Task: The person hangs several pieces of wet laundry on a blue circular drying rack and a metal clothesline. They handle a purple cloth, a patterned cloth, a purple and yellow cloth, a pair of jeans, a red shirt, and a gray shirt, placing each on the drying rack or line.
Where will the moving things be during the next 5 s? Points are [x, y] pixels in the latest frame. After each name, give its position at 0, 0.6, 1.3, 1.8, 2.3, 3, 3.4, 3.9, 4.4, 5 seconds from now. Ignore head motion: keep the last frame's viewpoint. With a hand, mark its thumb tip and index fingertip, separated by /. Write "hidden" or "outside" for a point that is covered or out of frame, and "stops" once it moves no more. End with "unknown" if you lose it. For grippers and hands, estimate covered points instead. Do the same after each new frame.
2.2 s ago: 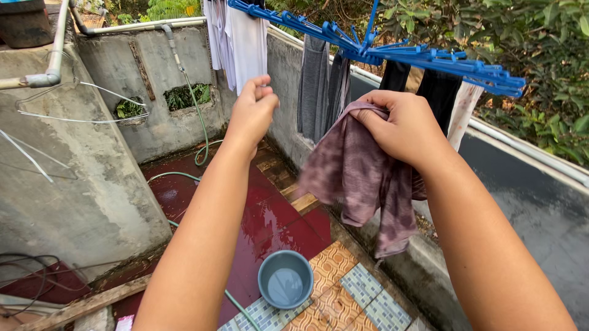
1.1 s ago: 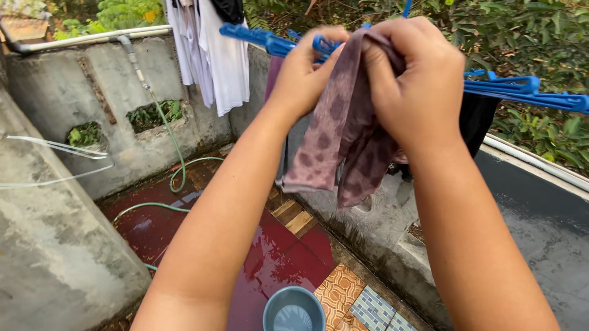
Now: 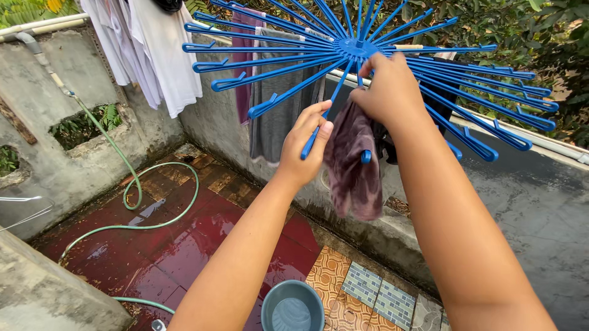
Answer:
mauve spotted cloth: [354, 161] [358, 131] [364, 153] [279, 116] stops
left hand: [328, 123]/[328, 125] [343, 139]/[339, 144] [354, 138]/[348, 140] [370, 148]/[334, 112] outside outside outside outside outside [437, 325]/[428, 318]
right hand: [358, 96]/[370, 78] [369, 121]/[379, 99] [361, 162]/[381, 128] [485, 198]/[516, 165] outside outside outside outside outside outside

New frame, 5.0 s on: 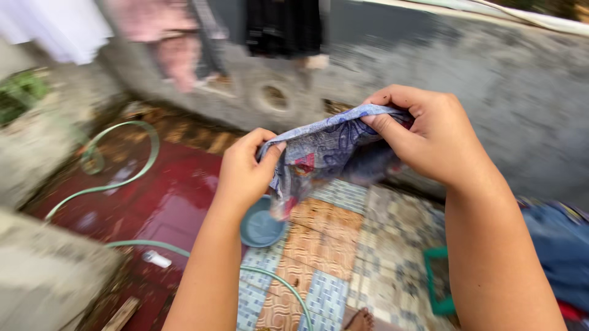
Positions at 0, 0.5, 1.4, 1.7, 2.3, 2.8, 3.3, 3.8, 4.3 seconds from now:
light blue floral cloth: [327, 152] [44, 130] outside outside outside outside outside outside outside
left hand: [281, 142]/[279, 143] outside/[11, 134] outside outside outside outside outside outside outside
right hand: [369, 117]/[365, 113] [66, 8]/[68, 27] outside outside outside outside outside outside outside

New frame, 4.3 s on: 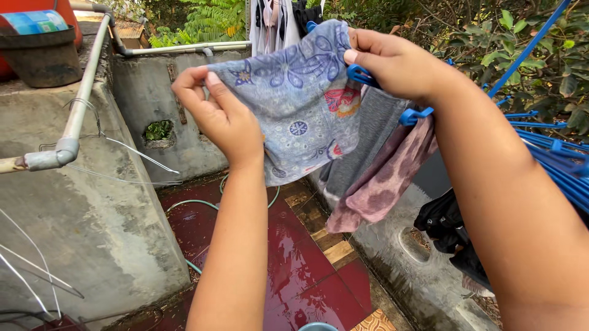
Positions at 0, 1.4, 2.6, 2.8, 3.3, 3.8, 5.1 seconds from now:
blue circular drying rack: [520, 138] [495, 118] [509, 140] [514, 140] [514, 137] [510, 144] hidden
light blue floral cloth: [294, 106] [376, 136] [400, 227] [411, 237] [417, 234] stops
left hand: [211, 79]/[206, 73] [365, 79]/[344, 47] [363, 176]/[355, 164] [377, 182]/[365, 161] [365, 196]/[366, 177] [374, 219]/[371, 205] unknown
right hand: [347, 56]/[331, 55] [430, 101]/[432, 83] [379, 165]/[375, 156] [384, 178]/[376, 170] [389, 182]/[383, 168] [474, 171]/[443, 167] unknown

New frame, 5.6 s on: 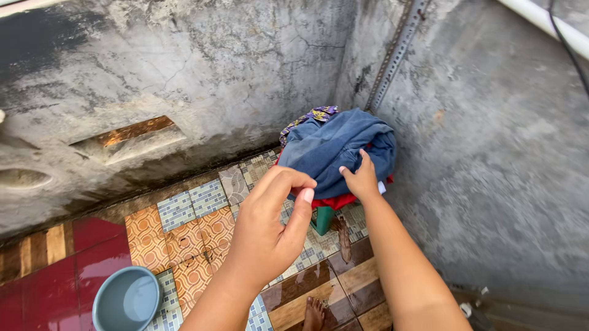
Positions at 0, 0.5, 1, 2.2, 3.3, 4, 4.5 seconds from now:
purple and yellow printed cloth: [311, 118] [311, 118] [313, 119] outside hidden outside outside
left hand: [308, 193]/[308, 187] [268, 160]/[269, 156] [247, 156]/[248, 154] outside unknown
right hand: [342, 169]/[363, 151] [326, 152]/[331, 137] [278, 159]/[281, 152] outside unknown

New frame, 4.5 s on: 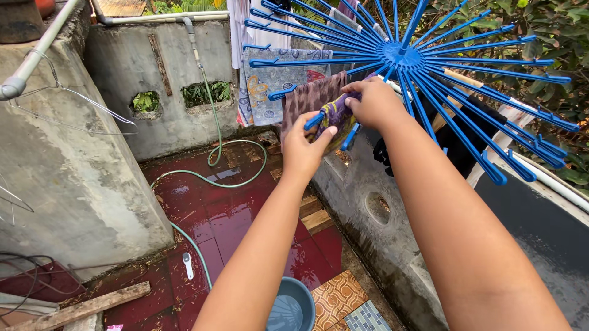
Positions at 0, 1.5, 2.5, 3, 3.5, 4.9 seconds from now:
blue circular drying rack: [400, 55] hidden hidden hidden hidden [509, 199]
purple and yellow printed cloth: [338, 112] [302, 164] stops
left hand: [331, 128]/[318, 114] outside unknown
right hand: [348, 104]/[346, 91] outside outside outside unknown

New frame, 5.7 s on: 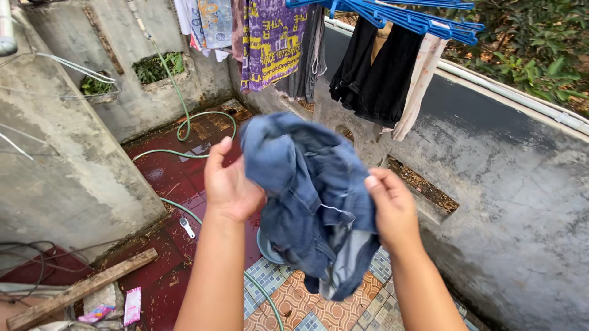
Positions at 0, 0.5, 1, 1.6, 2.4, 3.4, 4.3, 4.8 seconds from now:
blue jeans: [313, 202] [353, 226] [376, 226] [354, 232] [246, 224] [180, 228] [197, 292] outside
left hand: [228, 140]/[260, 133] [310, 214]/[298, 186] [336, 225]/[317, 190] [328, 209]/[320, 192] [242, 158]/[260, 166] [152, 215]/[162, 210] [130, 302]/[131, 288] [128, 295]/[133, 287]
right hand: [370, 181]/[364, 175] [387, 160]/[374, 154] [390, 166]/[375, 165] [383, 172]/[368, 172] [247, 224]/[241, 224] [180, 191]/[171, 180] [228, 222]/[214, 222] [180, 310]/[164, 309]

